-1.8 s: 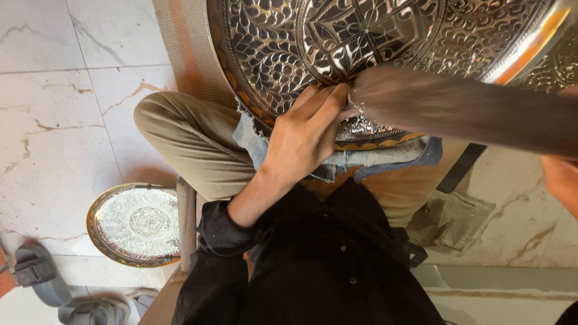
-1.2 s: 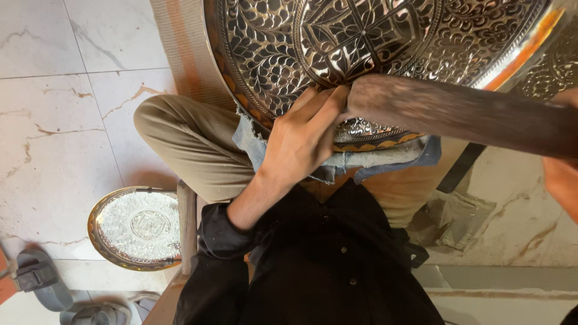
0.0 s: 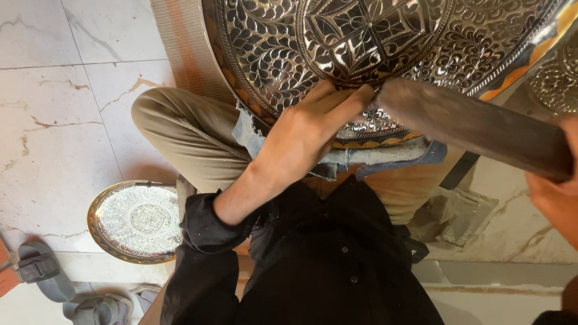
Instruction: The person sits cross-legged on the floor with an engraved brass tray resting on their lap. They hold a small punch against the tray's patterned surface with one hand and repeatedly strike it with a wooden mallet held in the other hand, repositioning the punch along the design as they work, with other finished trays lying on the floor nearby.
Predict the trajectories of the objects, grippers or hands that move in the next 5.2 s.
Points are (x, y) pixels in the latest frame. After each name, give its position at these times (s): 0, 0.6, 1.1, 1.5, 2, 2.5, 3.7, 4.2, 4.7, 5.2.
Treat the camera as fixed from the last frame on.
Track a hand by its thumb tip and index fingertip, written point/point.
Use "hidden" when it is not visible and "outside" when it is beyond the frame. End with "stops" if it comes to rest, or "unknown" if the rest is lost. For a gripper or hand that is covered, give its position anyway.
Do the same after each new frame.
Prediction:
dark wooden mallet stick: (483, 129) (485, 141) (541, 199) (472, 133) (510, 139) hidden (495, 144) (469, 143) (523, 128) (542, 47)
small metal punch: (375, 96) (360, 95) (367, 100) (366, 100) (370, 103) (375, 103) (372, 100) (385, 109) (301, 59) (248, 43)
left hand: (341, 113)/(369, 86) (336, 115)/(357, 93) (329, 116)/(360, 91) (323, 119)/(358, 92) (325, 119)/(357, 98) (324, 115)/(361, 94) (327, 120)/(360, 94) (337, 122)/(376, 96) (310, 77)/(314, 58) (283, 42)/(258, 25)
right hand: (536, 154)/(539, 154) (490, 175)/(511, 173) (534, 163)/(539, 180) (522, 158)/(530, 160) (519, 170)/(528, 161) (515, 175)/(516, 170) (522, 176)/(533, 177) (508, 173)/(518, 165) (480, 160)/(510, 153) (469, 96)/(514, 88)

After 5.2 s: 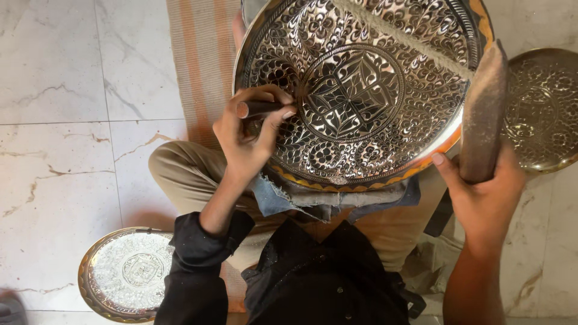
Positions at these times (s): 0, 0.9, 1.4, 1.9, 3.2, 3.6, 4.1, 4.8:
dark wooden mallet stick: (483, 117) (529, 173) (507, 198) (502, 198) (533, 229) (477, 174) (510, 189) (547, 184)
small metal punch: (259, 109) (295, 130) (374, 155) (387, 161) (372, 151) (375, 150) (376, 152) (379, 153)
left hand: (286, 109)/(268, 97) (313, 151)/(303, 121) (343, 168)/(372, 149) (348, 168)/(377, 154) (339, 170)/(363, 146) (338, 168)/(365, 147) (343, 168)/(365, 144) (347, 167)/(370, 145)
right hand: (436, 153)/(470, 147) (472, 180)/(502, 167) (434, 205)/(447, 197) (493, 214)/(507, 211) (508, 203)/(518, 196) (517, 200)/(517, 199) (513, 206)/(518, 204) (511, 213)/(515, 204)

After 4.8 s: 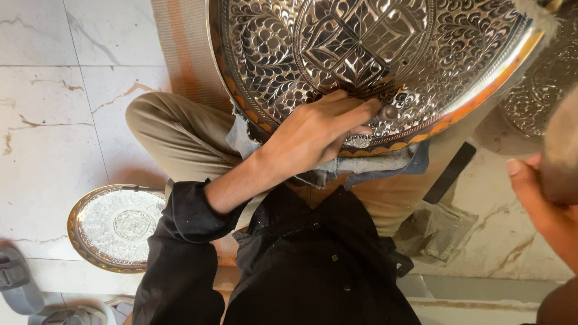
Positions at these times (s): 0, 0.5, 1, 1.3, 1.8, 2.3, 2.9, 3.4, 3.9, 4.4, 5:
dark wooden mallet stick: (564, 153) (475, 145) (511, 153) (544, 162) (540, 193) (436, 178) (434, 186) (530, 213) (516, 168) (467, 162) (546, 169)
small metal punch: (386, 113) (383, 115) (388, 115) (386, 116) (381, 126) (385, 145) (395, 156) (389, 135) (381, 123) (373, 122) (380, 126)
left hand: (348, 128)/(376, 103) (342, 128)/(376, 105) (343, 130)/(375, 105) (341, 130)/(375, 109) (357, 130)/(382, 122) (352, 139)/(385, 136) (360, 142)/(395, 146) (348, 136)/(383, 122) (333, 128)/(377, 118) (331, 137)/(373, 117) (329, 140)/(374, 120)
right hand: (517, 183)/(523, 174) (516, 172)/(525, 165) (519, 182)/(527, 189) (515, 188)/(526, 192) (463, 196)/(488, 198) (451, 196)/(471, 191) (440, 205)/(456, 202) (468, 201)/(490, 204) (488, 185)/(510, 189) (473, 181)/(491, 180) (467, 184)/(483, 183)

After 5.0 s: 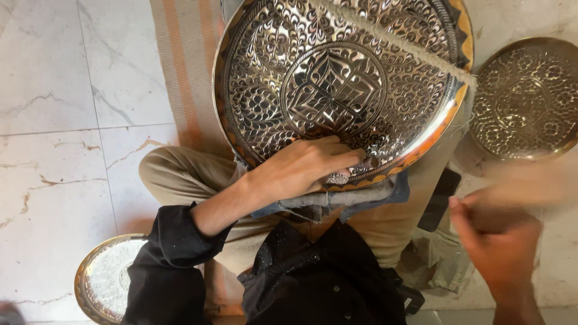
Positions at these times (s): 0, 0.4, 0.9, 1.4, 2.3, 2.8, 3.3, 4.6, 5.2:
dark wooden mallet stick: (524, 190) (494, 197) (525, 198) (427, 195) (446, 193) (438, 192) (434, 196) (509, 225) (390, 147)
small metal punch: (367, 162) (368, 162) (369, 163) (367, 167) hidden hidden hidden (298, 161) hidden
left hand: (323, 177)/(360, 157) (323, 176)/(359, 159) (322, 175)/(359, 160) (322, 177)/(360, 161) outside outside outside (312, 163)/(300, 158) (311, 164)/(307, 156)
right hand: (457, 209)/(471, 207) (454, 210)/(471, 204) (452, 214)/(467, 209) (455, 212)/(473, 204) (411, 217)/(425, 212) (402, 217)/(416, 213) (400, 216)/(413, 211) (428, 194)/(447, 183) (439, 169)/(449, 140)

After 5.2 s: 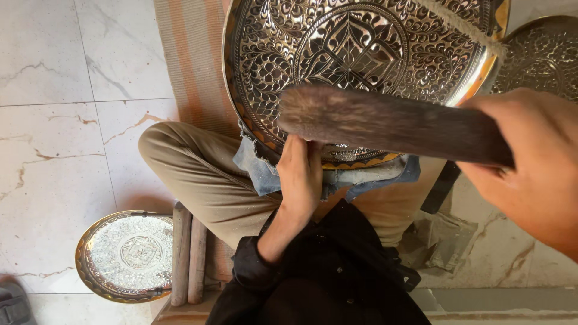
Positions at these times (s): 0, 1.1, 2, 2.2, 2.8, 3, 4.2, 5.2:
dark wooden mallet stick: (402, 125) (379, 141) (371, 134) (369, 133) (387, 124) (392, 75) (422, 121) (438, 118)
small metal punch: hidden hidden hidden hidden (315, 139) (311, 128) (324, 129) (332, 121)
left hand: (316, 143)/(313, 134) (317, 152)/(317, 139) (316, 145)/(315, 135) (313, 147)/(312, 135) (312, 142)/(312, 130) (318, 136)/(314, 125) (325, 130)/(322, 121) (321, 137)/(329, 114)
right hand: (452, 148)/(466, 117) (465, 150)/(459, 121) (465, 131)/(480, 120) (466, 130)/(479, 120) (469, 110)/(483, 105) (448, 109)/(470, 88) (481, 133)/(495, 110) (492, 149)/(508, 127)

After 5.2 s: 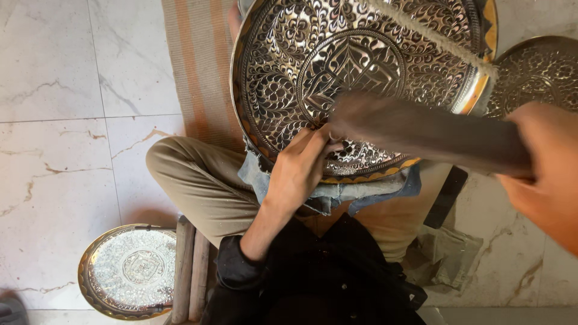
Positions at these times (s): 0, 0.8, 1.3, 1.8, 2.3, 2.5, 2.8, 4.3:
dark wooden mallet stick: (438, 134) (459, 137) (438, 154) (472, 149) (505, 143) (486, 116) (461, 132) (467, 139)
small metal punch: (334, 136) (340, 134) (330, 141) (347, 130) (354, 126) (356, 129) (351, 127) (352, 130)
left hand: (323, 152)/(331, 130) (329, 149)/(333, 131) (326, 144)/(334, 123) (328, 146)/(340, 123) (347, 139)/(351, 116) (344, 140)/(350, 125) (341, 138)/(347, 113) (337, 138)/(352, 114)
right hand: (492, 164)/(506, 143) (496, 166)/(505, 147) (508, 166)/(509, 152) (511, 160)/(514, 145) (521, 169)/(524, 155) (523, 157)/(525, 143) (522, 155)/(525, 142) (523, 167)/(529, 152)

